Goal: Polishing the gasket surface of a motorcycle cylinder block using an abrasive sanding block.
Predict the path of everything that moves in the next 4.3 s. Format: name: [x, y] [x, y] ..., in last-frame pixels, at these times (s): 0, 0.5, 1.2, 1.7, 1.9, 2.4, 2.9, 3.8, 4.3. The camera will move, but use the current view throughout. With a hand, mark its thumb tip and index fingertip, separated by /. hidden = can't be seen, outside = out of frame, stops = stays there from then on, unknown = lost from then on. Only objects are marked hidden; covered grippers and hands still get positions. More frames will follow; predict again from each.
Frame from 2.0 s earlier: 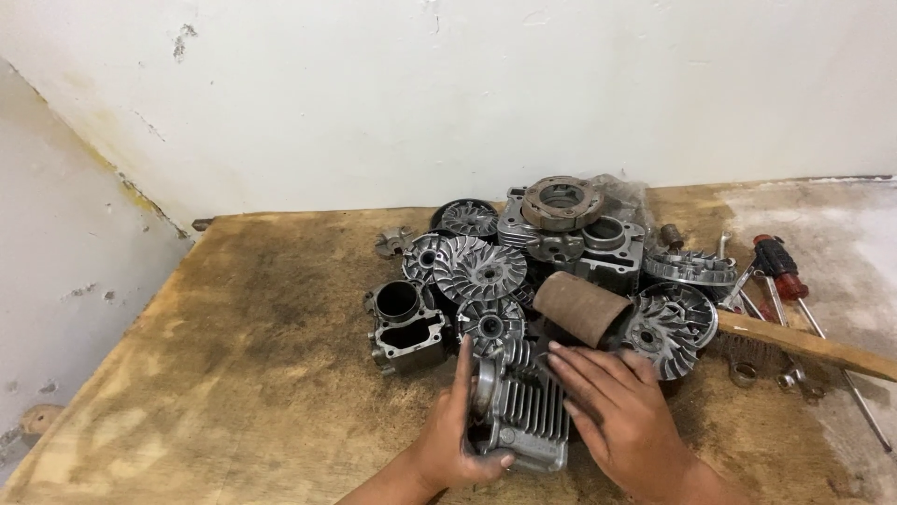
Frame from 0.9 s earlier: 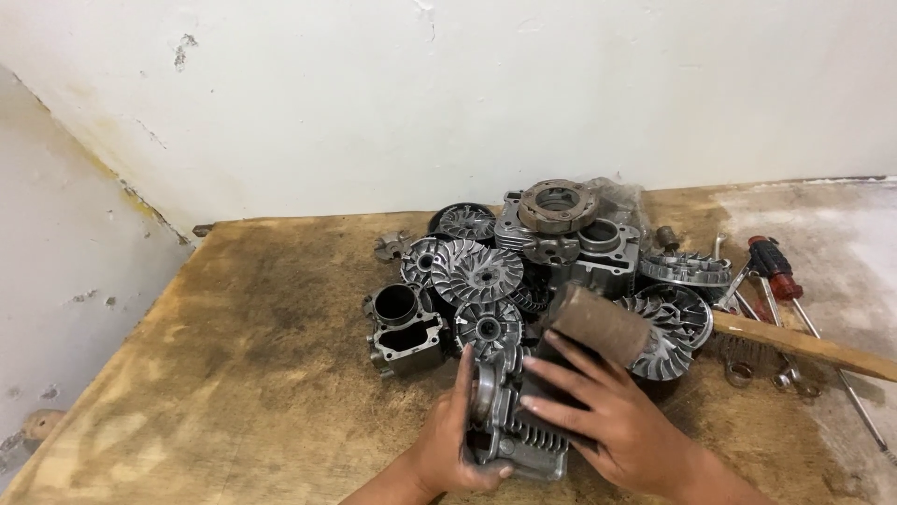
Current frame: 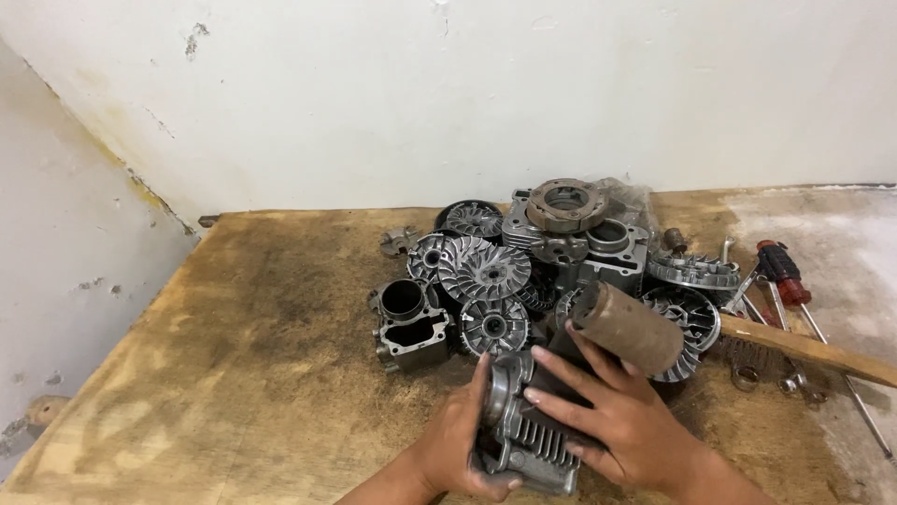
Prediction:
finned metal cylinder block: [531, 424] [533, 432] [544, 440] [546, 441] [546, 443] [550, 446] [546, 443] stops
brown sandpaper roll: [624, 331] [625, 352] [633, 316] [631, 317] [630, 318] [653, 311] [625, 317] [603, 316] [596, 315]
left hand: [521, 477]/[484, 350] [524, 489]/[498, 354] [526, 499]/[507, 390] outside/[507, 391] outside/[514, 389] outside/[521, 405] outside/[520, 394] outside/[524, 389] [523, 503]/[523, 385]
right hand: [557, 441]/[527, 397] [554, 454]/[518, 413] [594, 413]/[547, 377] [589, 418]/[548, 379] [590, 417]/[548, 380] [604, 409]/[565, 378] [590, 420]/[550, 392] [605, 401]/[548, 377] [605, 397]/[546, 371]

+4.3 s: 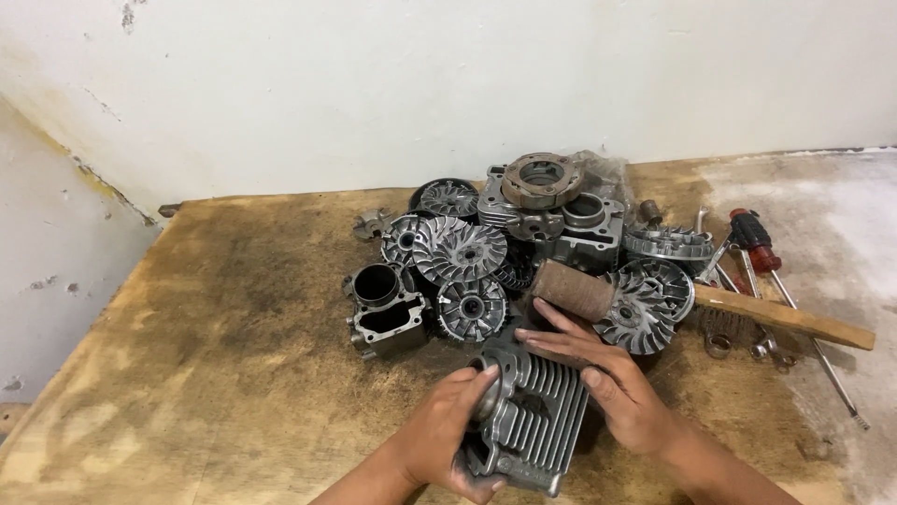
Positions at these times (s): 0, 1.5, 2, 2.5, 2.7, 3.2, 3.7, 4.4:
finned metal cylinder block: [527, 415] [530, 425] [523, 426] [520, 421] [517, 418] [507, 410] [488, 391] [497, 393]
brown sandpaper roll: [572, 292] [614, 288] [597, 310] [571, 306] [584, 305] [588, 323] [555, 373] [590, 319]
left hand: [502, 482]/[500, 366] [491, 466]/[496, 390] [484, 460]/[487, 380] [475, 455]/[479, 382] [478, 447]/[480, 371] [481, 434]/[476, 352] [474, 409]/[464, 337] [477, 410]/[459, 337]
right hand: [581, 374]/[523, 350] [574, 398]/[532, 370] [578, 414]/[531, 389] [586, 397]/[527, 373] [582, 428]/[529, 390] [549, 446]/[517, 409] [533, 480]/[500, 449] [535, 409]/[510, 374]

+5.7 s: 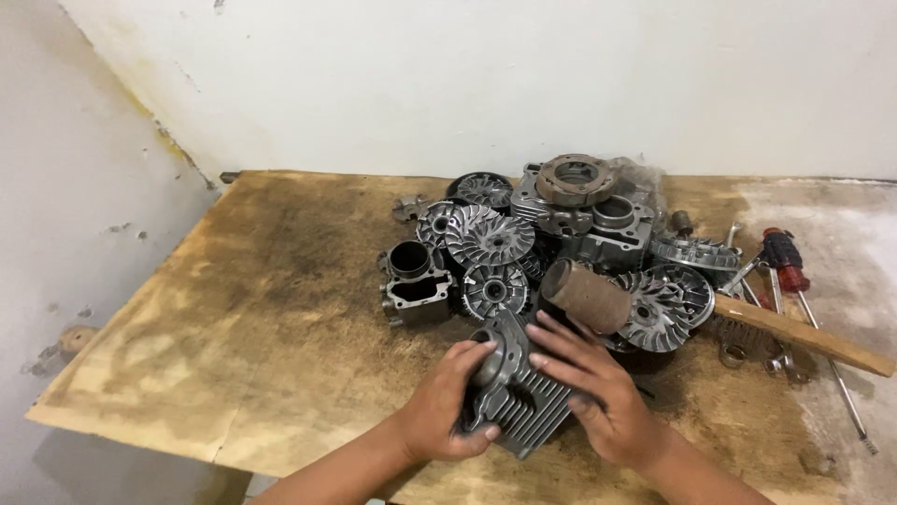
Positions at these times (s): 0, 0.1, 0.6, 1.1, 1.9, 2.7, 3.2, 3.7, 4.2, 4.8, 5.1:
finned metal cylinder block: [520, 387] [513, 392] [484, 422] [480, 415] [468, 417] [479, 381] [480, 387] [476, 393] stops
brown sandpaper roll: [586, 297] [576, 309] [539, 345] [509, 315] [516, 372] [577, 272] [547, 318] [565, 328] [554, 357] [560, 354] [546, 371]
left hand: [493, 427]/[492, 345] [485, 418]/[486, 335] [456, 390]/[446, 334] [447, 392]/[448, 344] [452, 389]/[465, 358] [462, 368]/[435, 318] [452, 362]/[457, 320] [446, 356]/[466, 323] stops
right hand: [568, 393]/[528, 360] [548, 422]/[511, 384] [503, 442]/[475, 425] [510, 408]/[468, 391] [530, 476]/[480, 449] [560, 340]/[531, 305] [505, 404]/[486, 373] [498, 425]/[475, 392] [497, 466]/[471, 436] [491, 434]/[471, 413] [493, 461]/[467, 450]

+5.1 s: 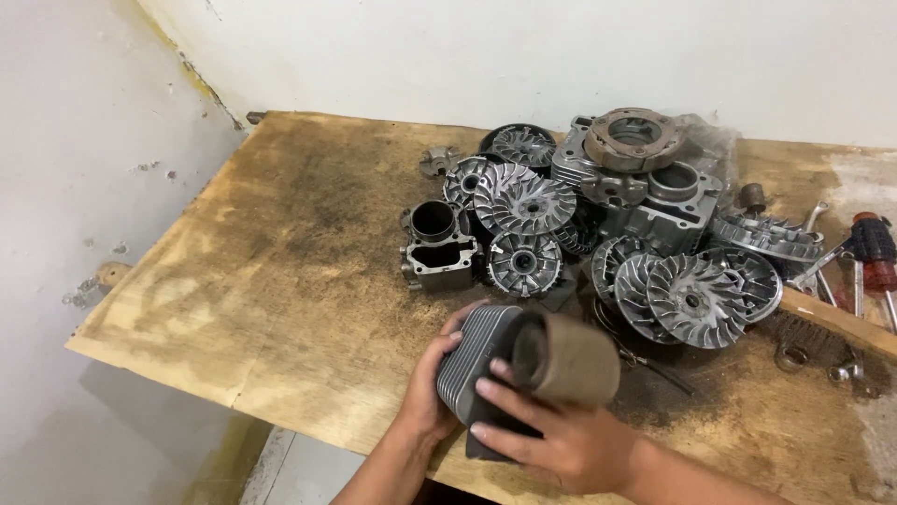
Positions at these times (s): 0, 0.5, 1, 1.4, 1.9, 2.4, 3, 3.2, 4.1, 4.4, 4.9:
brown sandpaper roll: [566, 359] [564, 364] [575, 339] [553, 366] [571, 327] [573, 304] [576, 310] [541, 357] [526, 368] [548, 344] [542, 344]
right hand: [499, 446]/[472, 433] [500, 426]/[478, 420] [511, 400]/[489, 387] [503, 441]/[476, 425] [507, 387]/[483, 384] [510, 375]/[484, 344] [500, 387]/[485, 352] [493, 421]/[470, 396] [515, 430]/[455, 398] [490, 437]/[455, 389] [496, 432]/[457, 387]

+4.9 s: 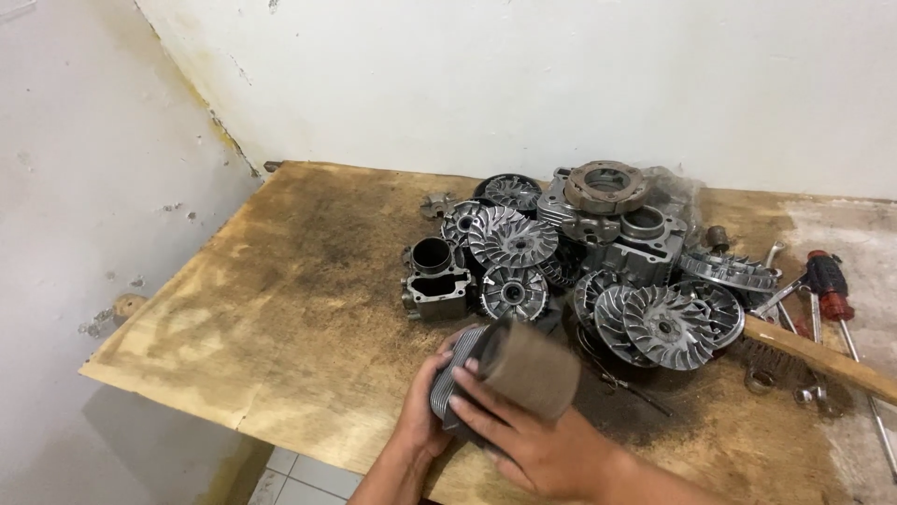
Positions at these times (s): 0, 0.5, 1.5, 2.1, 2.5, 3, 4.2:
brown sandpaper roll: [528, 366] [525, 359] [547, 321] [555, 318] [568, 320] [557, 320] [528, 420]
left hand: [446, 355]/[472, 330] [448, 355]/[474, 330] [448, 353]/[471, 329] [446, 352]/[471, 327] [445, 353]/[468, 329] [442, 352]/[461, 331] [438, 361]/[459, 347]
right hand: [487, 453]/[451, 404] [487, 434]/[452, 398] [500, 389]/[476, 339] [502, 401]/[482, 350] [520, 389]/[498, 343] [510, 405]/[486, 356] outside/[462, 452]

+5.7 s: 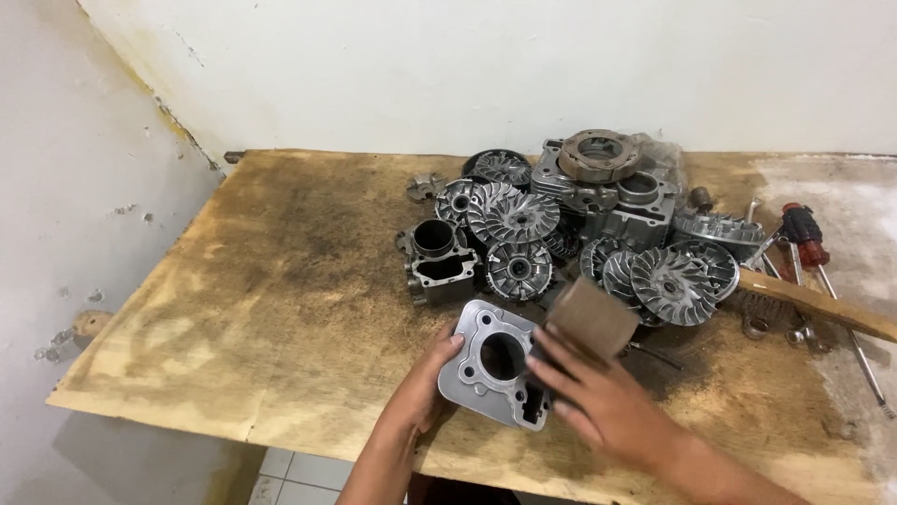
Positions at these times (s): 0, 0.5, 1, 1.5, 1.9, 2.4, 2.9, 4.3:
finned metal cylinder block: [498, 365] [495, 363] [494, 358] [491, 360] [488, 357] [486, 357] [484, 356] [479, 348]
brown sandpaper roll: [591, 320] [584, 309] [579, 298] [570, 305] [572, 293] [553, 299] [534, 321] [508, 275]
left hand: [462, 343]/[474, 315] [459, 341]/[470, 316] [459, 334]/[471, 313] [456, 335]/[460, 315] [455, 334]/[465, 310] [457, 335]/[468, 310] [458, 334]/[468, 311] [435, 333]/[443, 314]
right hand: [551, 404]/[526, 359] [553, 400]/[521, 360] [535, 388]/[512, 341] [511, 409]/[498, 348] [503, 379]/[494, 320] [484, 398]/[477, 334] [479, 427]/[466, 361] [474, 376]/[453, 327]

